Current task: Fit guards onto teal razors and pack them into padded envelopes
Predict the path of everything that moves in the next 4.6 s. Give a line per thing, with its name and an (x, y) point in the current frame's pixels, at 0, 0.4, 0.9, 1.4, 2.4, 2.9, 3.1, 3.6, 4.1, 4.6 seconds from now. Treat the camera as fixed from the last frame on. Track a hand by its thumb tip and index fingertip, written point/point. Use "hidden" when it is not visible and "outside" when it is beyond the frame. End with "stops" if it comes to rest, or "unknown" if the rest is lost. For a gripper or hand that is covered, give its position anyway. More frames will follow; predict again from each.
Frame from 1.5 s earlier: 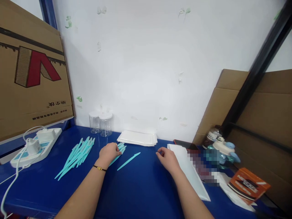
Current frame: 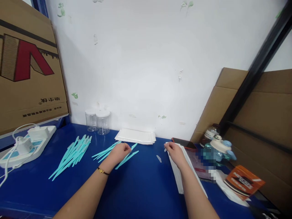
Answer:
teal razor: hidden hidden (113, 155) (138, 158) (123, 159) stops
teal razor: hidden hidden hidden hidden (110, 151) (130, 153) (136, 154) (119, 155) (121, 161) (121, 161)
clear plastic razor guard: (165, 149) (163, 158) hidden hidden (162, 159) stops
left hand: (132, 151)/(131, 154) (123, 149)/(123, 149) (118, 152)/(118, 153) (143, 153)/(142, 157) (116, 150)/(116, 147) (137, 145)/(136, 148) (146, 152)/(145, 155) (122, 152)/(121, 153) (117, 151)/(117, 149) (117, 150)/(118, 152)
right hand: (164, 145)/(164, 149) (162, 153)/(162, 153) (159, 149)/(158, 151) (152, 144)/(151, 148) (163, 148)/(162, 149) (150, 148)/(148, 147) (149, 146)/(148, 149) (165, 156)/(165, 154) (163, 148)/(160, 149) (156, 151)/(155, 152)

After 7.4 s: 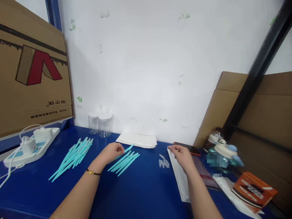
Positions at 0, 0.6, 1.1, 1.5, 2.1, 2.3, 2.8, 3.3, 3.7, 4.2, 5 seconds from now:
teal razor: hidden (113, 155) (135, 153) (133, 157) (121, 160) (121, 160) (121, 160) hidden hidden hidden hidden
teal razor: hidden hidden hidden hidden hidden (109, 153) (113, 153) (138, 159) (121, 155) (119, 161) hidden
teal razor: hidden hidden (105, 152) (105, 152) (105, 152) (105, 152) (105, 152) (105, 152) (105, 152) (106, 149) (143, 158)
left hand: (124, 153)/(123, 155) (115, 154)/(115, 152) (136, 149)/(135, 153) (136, 151)/(135, 156) (117, 148)/(116, 148) (113, 150)/(112, 149) (117, 148)/(115, 151) (144, 155)/(144, 158) (124, 151)/(123, 154) (109, 148)/(108, 147) (143, 156)/(141, 160)
right hand: (169, 147)/(168, 149) (163, 157)/(165, 158) (152, 149)/(149, 148) (166, 145)/(166, 148) (164, 153)/(166, 158) (163, 152)/(165, 157) (161, 153)/(161, 157) (152, 149)/(149, 150) (162, 156)/(167, 160) (163, 152)/(165, 157) (153, 149)/(151, 151)

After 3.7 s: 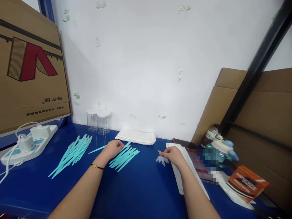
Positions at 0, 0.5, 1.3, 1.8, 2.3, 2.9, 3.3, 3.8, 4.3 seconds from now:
teal razor: (129, 161) (129, 161) (129, 161) (129, 161) (129, 161) (129, 161) (130, 159) (132, 163) (137, 160)
teal razor: (120, 151) (118, 157) hidden hidden hidden hidden hidden hidden hidden
teal razor: (103, 148) (105, 146) (142, 154) (124, 151) hidden hidden hidden hidden hidden
clear plastic razor guard: hidden hidden hidden hidden hidden (163, 162) (164, 160) (155, 150) (153, 150)
left hand: (123, 148)/(122, 151) (108, 145)/(107, 144) (142, 152)/(140, 157) (127, 146)/(125, 150) (131, 155)/(126, 150) (131, 159)/(130, 156) (130, 158)/(129, 156) (134, 154)/(132, 158) (141, 158)/(139, 162)
right hand: (161, 152)/(166, 156) (162, 148)/(163, 153) (152, 145)/(150, 147) (163, 147)/(164, 152) (167, 153)/(166, 154) (166, 161)/(165, 159) (168, 161)/(165, 159) (157, 147)/(156, 147) (155, 147)/(155, 147)

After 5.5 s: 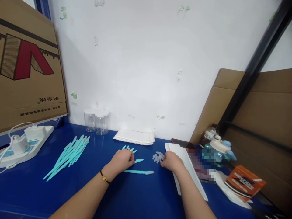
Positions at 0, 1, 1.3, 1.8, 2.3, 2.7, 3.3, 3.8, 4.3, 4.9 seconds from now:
teal razor: (130, 162) (137, 154) (137, 155) (141, 164) (144, 167) stops
teal razor: hidden hidden hidden hidden (123, 157) (128, 153) (136, 154) (137, 155) (136, 153) (138, 159)
clear plastic razor guard: (162, 161) (153, 150) (148, 154) (152, 164) (156, 170) stops
clear plastic razor guard: hidden hidden hidden hidden hidden (163, 158) (153, 153) (149, 155) (150, 153) (147, 159)
left hand: (134, 162)/(132, 163) (140, 157)/(139, 155) (140, 157)/(139, 156) (131, 153)/(132, 149) (126, 155)/(126, 157) (129, 151)/(128, 154) (137, 153)/(137, 156) (137, 154)/(137, 157) (136, 152)/(136, 155) (136, 151)/(136, 152)
right hand: (164, 165)/(165, 163) (154, 146)/(156, 147) (149, 150)/(152, 152) (151, 163)/(152, 163) (168, 156)/(166, 156) (168, 158)/(166, 157) (153, 149)/(156, 152) (150, 149)/(153, 154) (151, 147)/(154, 153) (147, 154)/(150, 158)

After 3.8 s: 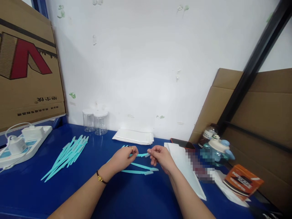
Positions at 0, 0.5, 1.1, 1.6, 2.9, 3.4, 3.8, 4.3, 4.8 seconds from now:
teal razor: (136, 155) (135, 153) (137, 158) (141, 164) stops
teal razor: hidden hidden hidden (119, 156) (138, 152) (138, 153) (138, 155) (141, 161) (141, 161)
teal razor: hidden hidden hidden hidden hidden hidden hidden (113, 157) (125, 153)
clear plastic razor guard: (148, 155) (149, 153) (146, 158) (152, 165) stops
clear plastic razor guard: hidden hidden hidden hidden (152, 150) (150, 150) (149, 153) (151, 162) (151, 162)
left hand: (136, 154)/(136, 157) (135, 152)/(135, 155) (135, 150)/(135, 152) (123, 155)/(121, 153) (136, 155)/(136, 153) (137, 155)/(137, 154) (129, 148)/(129, 147) (119, 154)/(118, 153) (128, 151)/(125, 152)
right hand: (149, 149)/(152, 153) (150, 147)/(153, 153) (146, 153)/(149, 158) (164, 152)/(163, 154) (154, 146)/(156, 147) (153, 146)/(154, 149) (151, 151)/(153, 152) (164, 152)/(162, 154) (163, 154)/(161, 155)

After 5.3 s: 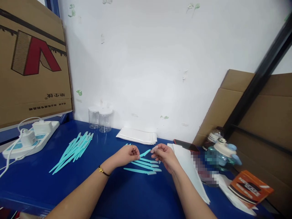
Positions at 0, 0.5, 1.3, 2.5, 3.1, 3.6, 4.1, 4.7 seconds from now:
teal razor: hidden hidden (121, 155) (133, 157) (137, 160) (137, 163) stops
teal razor: (139, 156) (139, 158) (137, 166) stops
teal razor: hidden hidden hidden hidden hidden (119, 152) (122, 154) (135, 154)
clear plastic razor guard: (153, 150) (150, 153) (148, 166) hidden hidden hidden hidden hidden
clear plastic razor guard: hidden hidden (160, 160) (150, 153) (148, 157) (149, 161) stops
clear plastic razor guard: hidden hidden hidden hidden hidden (161, 161) (161, 165) (154, 157)
left hand: (141, 158)/(138, 158) (142, 159)/(140, 159) (126, 155)/(124, 153) (132, 156)/(132, 157) (136, 161)/(136, 162) (125, 151)/(125, 148) (123, 152)/(122, 153) (135, 153)/(135, 154)
right hand: (154, 149)/(155, 150) (153, 151)/(153, 151) (164, 158)/(164, 158) (152, 149)/(153, 152) (150, 151)/(151, 155) (161, 158)/(162, 159) (169, 167)/(163, 165) (160, 161)/(158, 160)

